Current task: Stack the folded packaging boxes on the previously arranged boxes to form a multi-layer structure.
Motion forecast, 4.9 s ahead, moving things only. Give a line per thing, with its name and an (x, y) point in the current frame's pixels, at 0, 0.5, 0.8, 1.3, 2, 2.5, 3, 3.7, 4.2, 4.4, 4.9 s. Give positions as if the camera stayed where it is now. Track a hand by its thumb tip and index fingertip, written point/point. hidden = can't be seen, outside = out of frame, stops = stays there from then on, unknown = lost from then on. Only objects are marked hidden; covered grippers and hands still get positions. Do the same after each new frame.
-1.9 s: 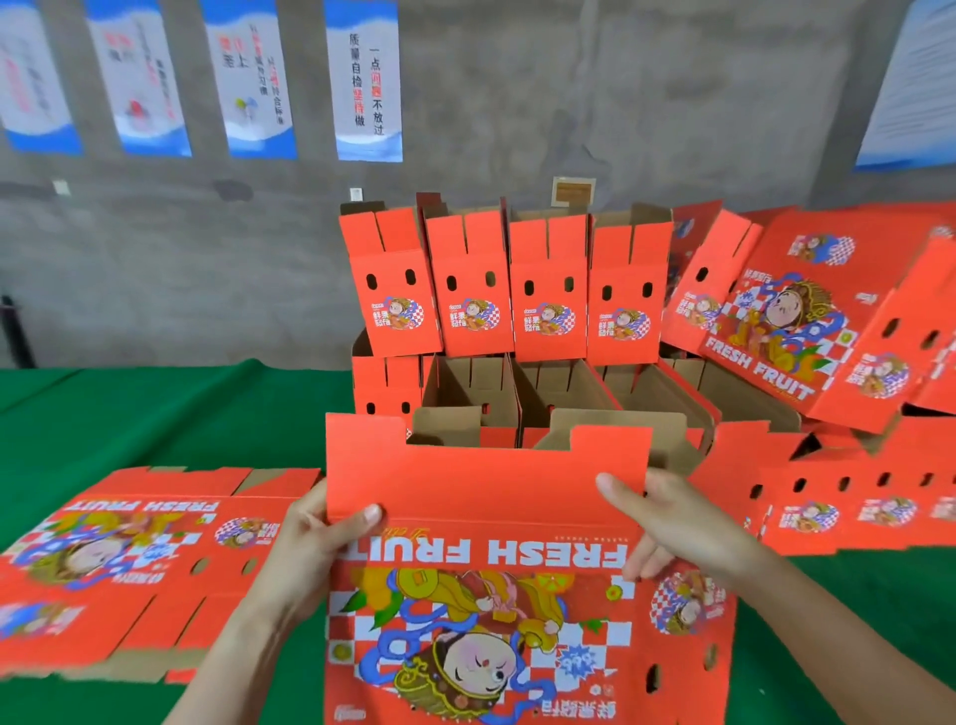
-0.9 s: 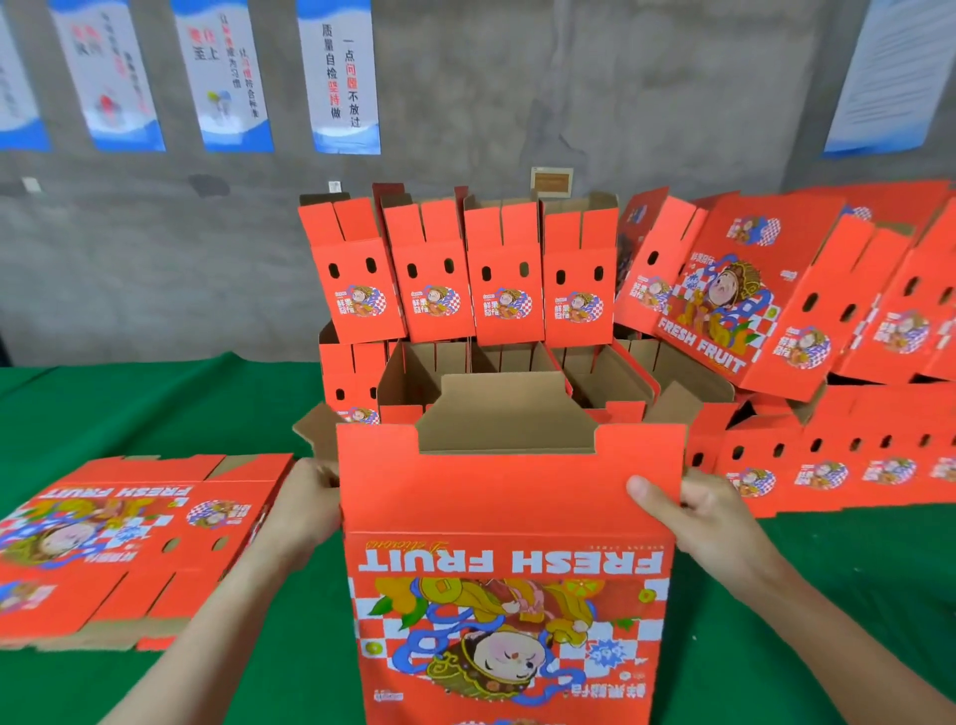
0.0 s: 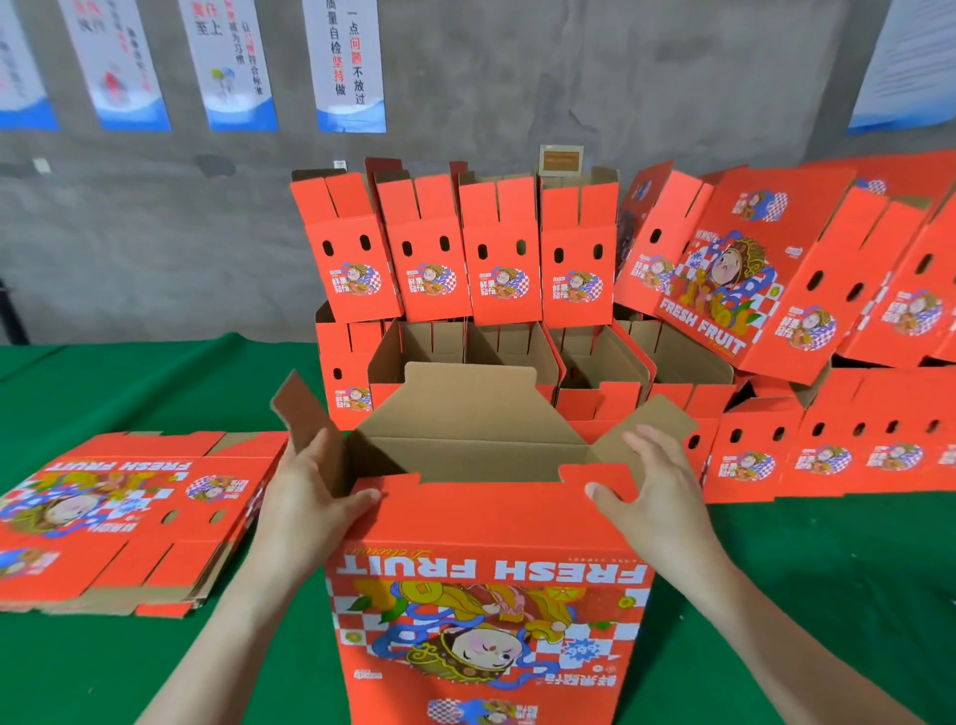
red fresh fruit cardboard box: (487, 568) (485, 574) (480, 577) (471, 575) (473, 584) (477, 584) (473, 582) (458, 567) (449, 481) (513, 368) (521, 311)
left hand: (378, 497)/(353, 442) (366, 502)/(421, 417) (421, 450)/(429, 394) (419, 467)/(419, 397) (432, 484)/(421, 430) (437, 494)/(417, 443) (431, 473)/(417, 426) (314, 477)/(331, 498) (233, 463)/(306, 454) (279, 440)/(320, 448) (445, 411)/(447, 392)
right hand: (591, 485)/(624, 430) (579, 481)/(595, 410) (576, 483)/(583, 407) (562, 502)/(550, 487) (559, 468)/(562, 470) (532, 494)/(543, 438) (535, 484)/(547, 436) (602, 511)/(584, 556) (627, 503)/(623, 405) (576, 491)/(606, 391) (502, 443)/(541, 352)

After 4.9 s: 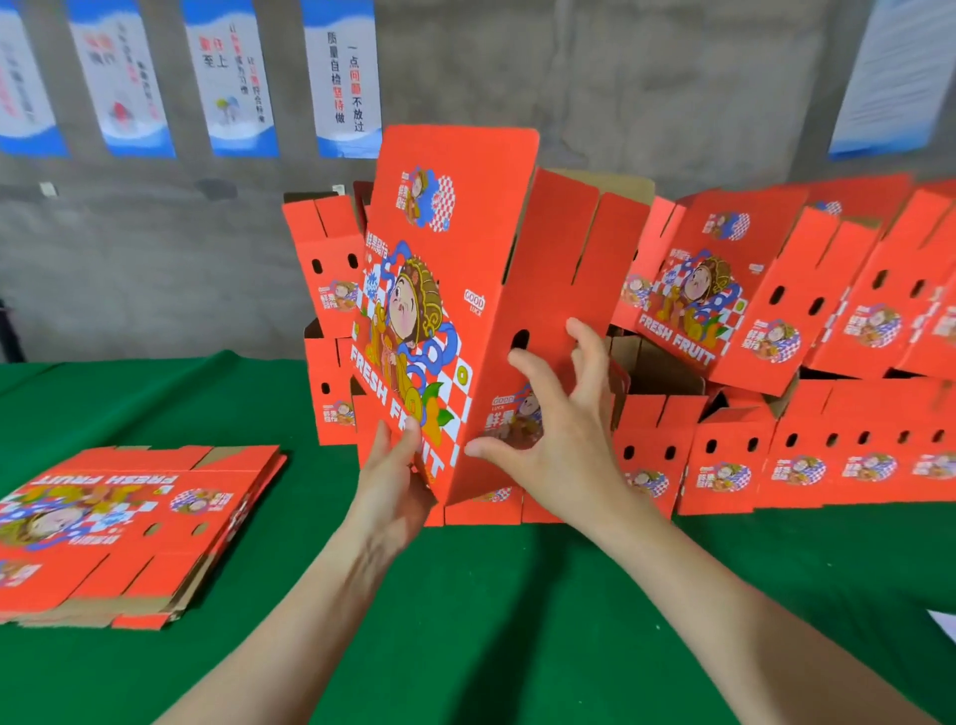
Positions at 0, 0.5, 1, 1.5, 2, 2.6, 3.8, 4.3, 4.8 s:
red fresh fruit cardboard box: (485, 321) (591, 276) (674, 301) (666, 307) (671, 309) (685, 300) hidden hidden (678, 293)
red fresh fruit cardboard box: (102, 523) (102, 523) (102, 523) (102, 523) (102, 523) (102, 523) (95, 520) (74, 489) (224, 448)
left hand: (417, 416)/(421, 399) (539, 340)/(537, 327) (544, 377)/(541, 364) (558, 385)/(563, 375) (543, 382)/(552, 369) (450, 382)/(461, 383) (168, 569)/(178, 554) (161, 512)/(154, 496) (140, 428)/(113, 434)
right hand: (463, 444)/(501, 358) (570, 333)/(612, 298) (639, 318)/(675, 291) (639, 340)/(615, 285) (626, 350)/(631, 343) (583, 308)/(597, 284) (265, 527)/(285, 513) (268, 445)/(257, 452) (410, 413)/(397, 425)

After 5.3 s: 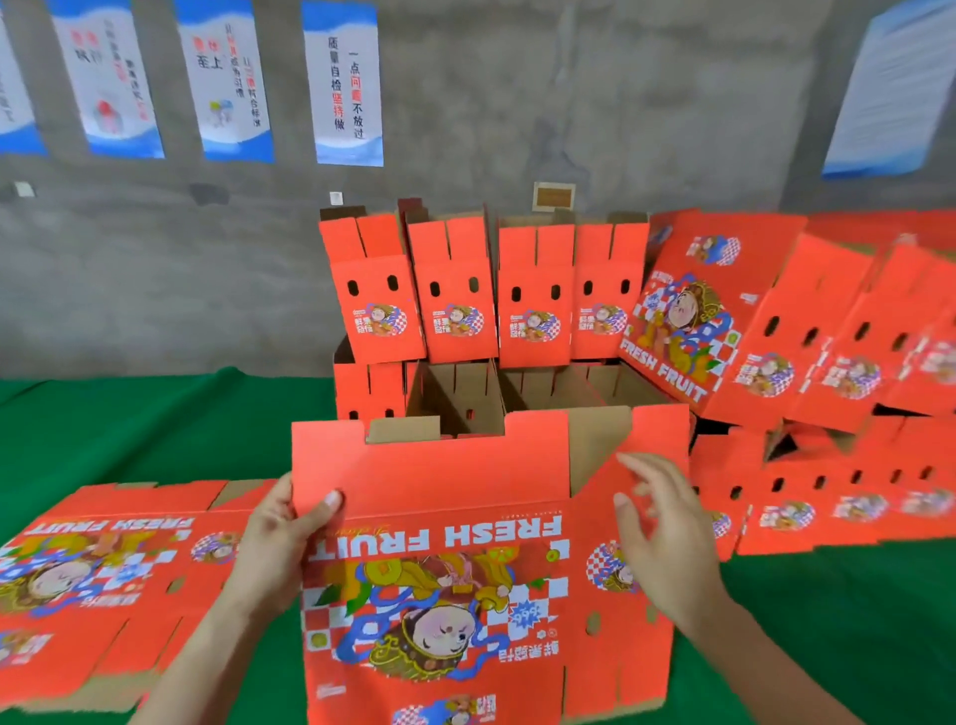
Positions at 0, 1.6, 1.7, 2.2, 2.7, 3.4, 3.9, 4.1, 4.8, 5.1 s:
red fresh fruit cardboard box: (485, 576) (568, 601) (562, 601) (588, 633) (583, 645) (578, 642) (566, 631) (566, 632) (566, 655) (557, 646)
left hand: (337, 503)/(341, 477) (427, 513)/(427, 518) (435, 501)/(438, 520) (365, 516)/(385, 530) (442, 564)/(408, 467) (449, 550)/(464, 467) (470, 525)/(484, 460) (464, 522)/(483, 444) (464, 508)/(471, 528) (504, 542)/(477, 475)
right hand: (620, 493)/(617, 454) (694, 470)/(652, 466) (707, 469)/(673, 514) (695, 503)/(700, 546) (666, 517)/(723, 550) (670, 521)/(622, 445) (674, 525)/(610, 446) (690, 540)/(618, 468) (664, 552)/(657, 564) (622, 526)/(620, 481)

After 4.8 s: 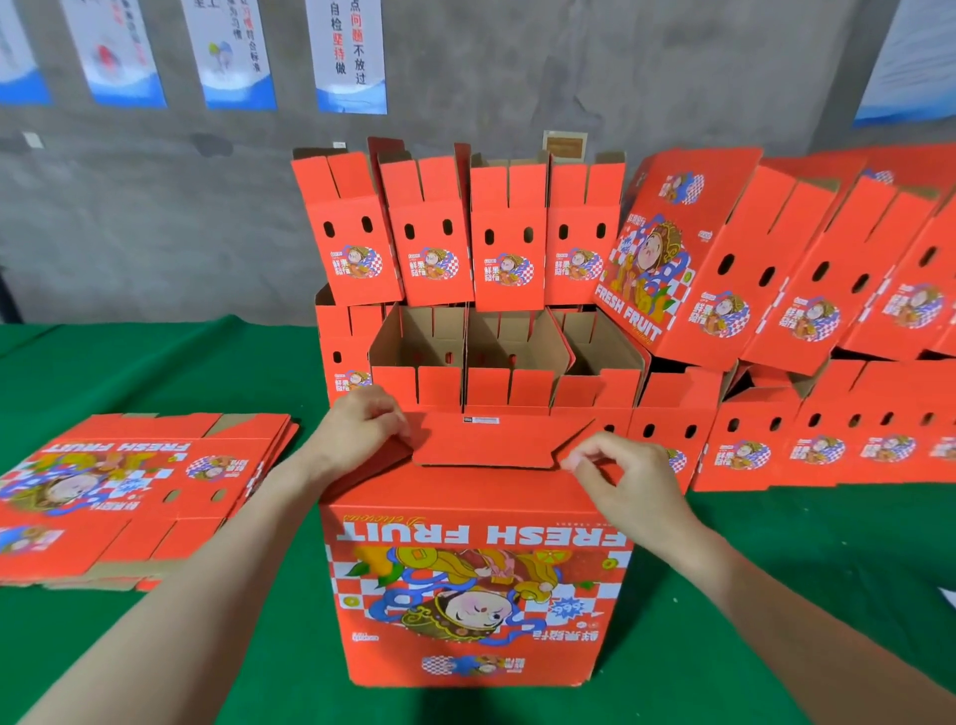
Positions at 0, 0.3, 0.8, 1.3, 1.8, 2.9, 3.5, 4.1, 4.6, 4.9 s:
red fresh fruit cardboard box: (478, 541) (476, 539) (478, 542) (472, 525) (448, 506) (503, 312) (614, 267) (624, 292) (651, 276) (660, 274)
left hand: (403, 421)/(404, 436) (436, 451)/(422, 396) (439, 469)/(421, 409) (376, 411)/(368, 394) (318, 474)/(338, 485) (420, 413)/(437, 411) (548, 328)/(571, 304) (565, 346)/(584, 311) (466, 348)/(486, 342) (242, 452)/(258, 450)
right hand: (573, 459)/(564, 468) (543, 439)/(551, 403) (533, 464)/(551, 406) (568, 414)/(577, 407) (609, 451)/(579, 479) (535, 415)/(561, 311) (615, 314)/(624, 245) (607, 312)/(623, 263) (576, 330)/(576, 315) (483, 310)/(483, 290)

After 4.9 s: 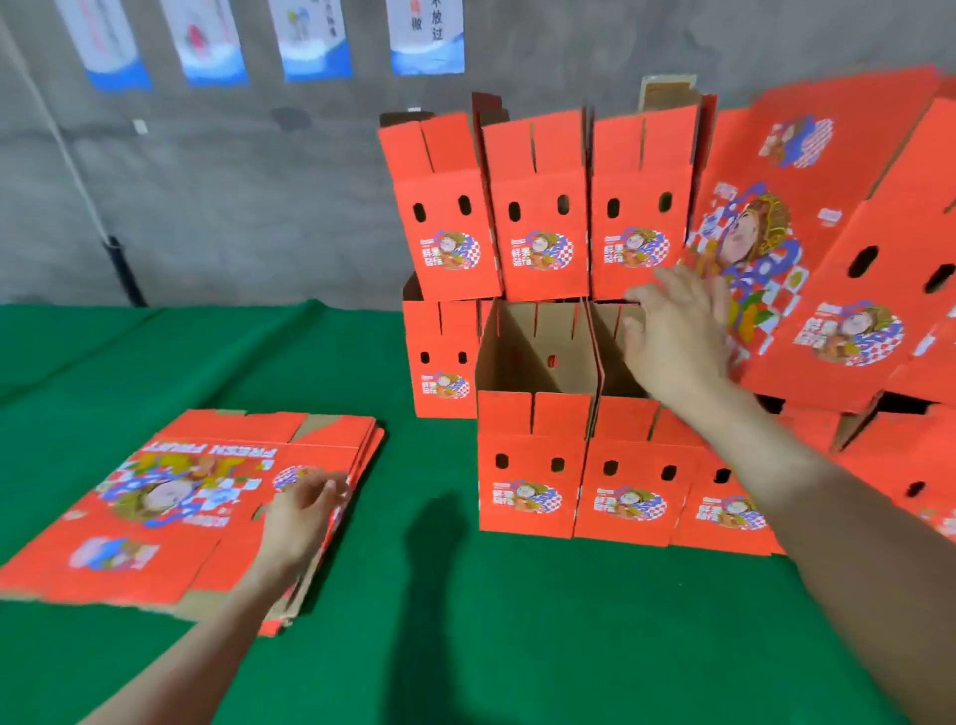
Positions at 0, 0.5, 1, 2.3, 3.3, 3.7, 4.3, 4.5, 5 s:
red fresh fruit cardboard box: (829, 254) (785, 251) stops
red fresh fruit cardboard box: (202, 501) (157, 500) (174, 543) (384, 571) hidden hidden hidden hidden outside
left hand: (329, 487)/(346, 485) (195, 524)/(180, 505) (274, 558)/(257, 524) (332, 458)/(345, 434) (387, 445)/(451, 471) unknown
right hand: (635, 326)/(633, 297) (337, 472)/(331, 460) (378, 529)/(368, 539) (749, 470)/(781, 414) (828, 601)/(773, 567) (804, 639)/(767, 603) outside/(875, 649) outside/(861, 666) (817, 568)/(848, 623)

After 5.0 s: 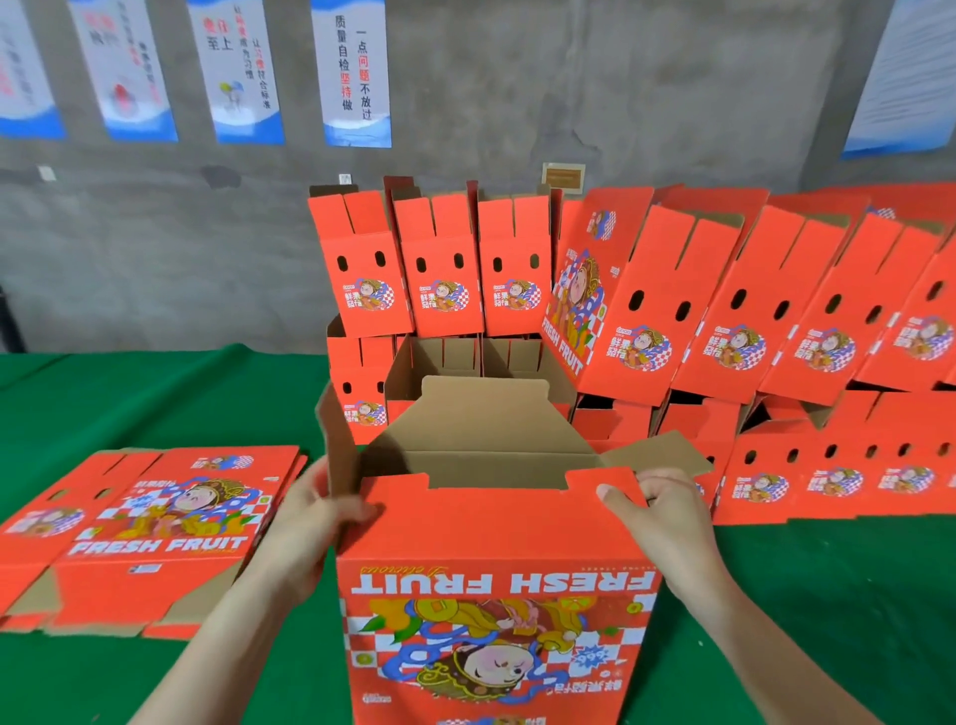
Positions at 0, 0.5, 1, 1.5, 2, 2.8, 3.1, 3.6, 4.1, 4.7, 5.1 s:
red fresh fruit cardboard box: (496, 576) (496, 582) (498, 579) (487, 572) (491, 574) (491, 576) (491, 580) (490, 583) (492, 589) (444, 542) (441, 457)
left hand: (380, 511)/(375, 474) (371, 525)/(397, 423) (398, 521)/(426, 443) (420, 482)/(443, 415) (420, 485)/(438, 426) (448, 498)/(434, 439) (448, 504)/(434, 445) (446, 504)/(432, 447) (328, 475)/(374, 515) (276, 545)/(307, 514) (307, 585)/(303, 559)
right hand: (599, 487)/(618, 521) (598, 496)/(615, 448) (606, 502)/(545, 431) (592, 504)/(559, 398) (593, 507)/(582, 507) (565, 476)/(571, 438) (554, 496)/(561, 448) (554, 499)/(564, 448) (632, 502)/(610, 539) (615, 560)/(602, 458) (537, 588)/(574, 465)

